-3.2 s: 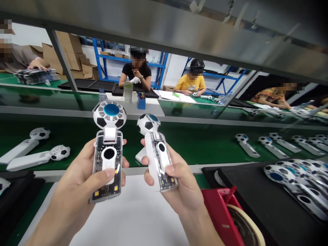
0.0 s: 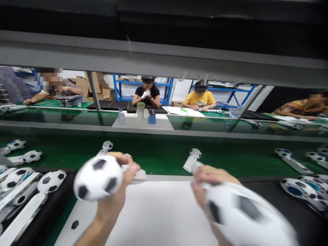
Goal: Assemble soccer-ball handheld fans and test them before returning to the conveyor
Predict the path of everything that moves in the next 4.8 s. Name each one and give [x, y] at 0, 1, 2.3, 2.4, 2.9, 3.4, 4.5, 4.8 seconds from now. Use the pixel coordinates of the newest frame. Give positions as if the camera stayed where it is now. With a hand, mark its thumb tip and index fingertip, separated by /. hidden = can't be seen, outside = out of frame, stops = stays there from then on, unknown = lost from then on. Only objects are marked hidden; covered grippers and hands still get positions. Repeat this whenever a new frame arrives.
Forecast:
soccer-ball handheld fan: [107, 175] [157, 153] [207, 153] stops
soccer-ball handheld fan: hidden [198, 225] [191, 206] [193, 206] [199, 194] [205, 172] [231, 150] [231, 150]
soccer-ball handheld fan: [134, 172] [134, 172] [134, 172] [134, 172] [134, 172] [134, 172] [170, 155] [168, 157]
soccer-ball handheld fan: [192, 160] [192, 160] [192, 160] [192, 160] [192, 160] [192, 160] [245, 162] [255, 160]
left hand: [133, 163]/[128, 165] [170, 147]/[165, 142] [220, 207]/[202, 178] [224, 213]/[204, 176] [229, 198]/[212, 175] [226, 163]/[213, 156] [170, 160]/[168, 158] [171, 158]/[170, 154]

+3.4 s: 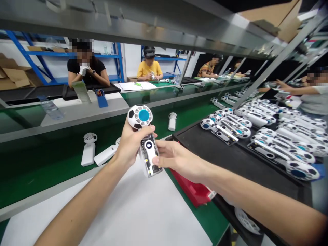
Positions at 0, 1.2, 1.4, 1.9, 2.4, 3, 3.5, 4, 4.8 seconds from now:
soccer-ball handheld fan: [146, 140] [165, 111] stops
soccer-ball handheld fan: [107, 154] [122, 136] [113, 140] [95, 148] [54, 167] [27, 162] [45, 159] [47, 159] outside
soccer-ball handheld fan: [172, 121] [183, 117] [187, 114] [202, 122] [134, 138] [95, 139] [103, 138] [103, 135] hidden
left hand: [156, 125]/[148, 122] [124, 139]/[124, 138] [117, 139]/[118, 135] unknown
right hand: [148, 163]/[142, 153] [178, 113]/[179, 115] [186, 107]/[185, 110] [210, 128]/[196, 122] [131, 160]/[136, 129] [81, 157]/[100, 125] [90, 147]/[104, 125] [93, 145]/[94, 127] unknown

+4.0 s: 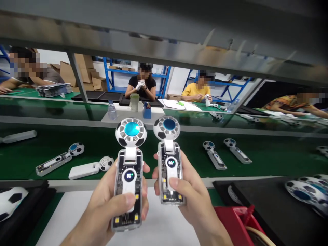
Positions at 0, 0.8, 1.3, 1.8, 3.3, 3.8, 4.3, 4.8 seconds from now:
soccer-ball handheld fan: [129, 174] [72, 197] [137, 163] [152, 155] hidden hidden [177, 149] [177, 149]
soccer-ball handheld fan: [170, 161] hidden hidden hidden [143, 242] stops
soccer-ball handheld fan: [91, 168] [91, 168] [91, 168] [91, 168] [116, 183] [122, 178] [125, 174] [127, 175]
soccer-ball handheld fan: [183, 172] [183, 172] [183, 172] [183, 172] [185, 164] [171, 168] [166, 164] [166, 163]
left hand: [139, 188]/[142, 167] [112, 179]/[104, 178] unknown

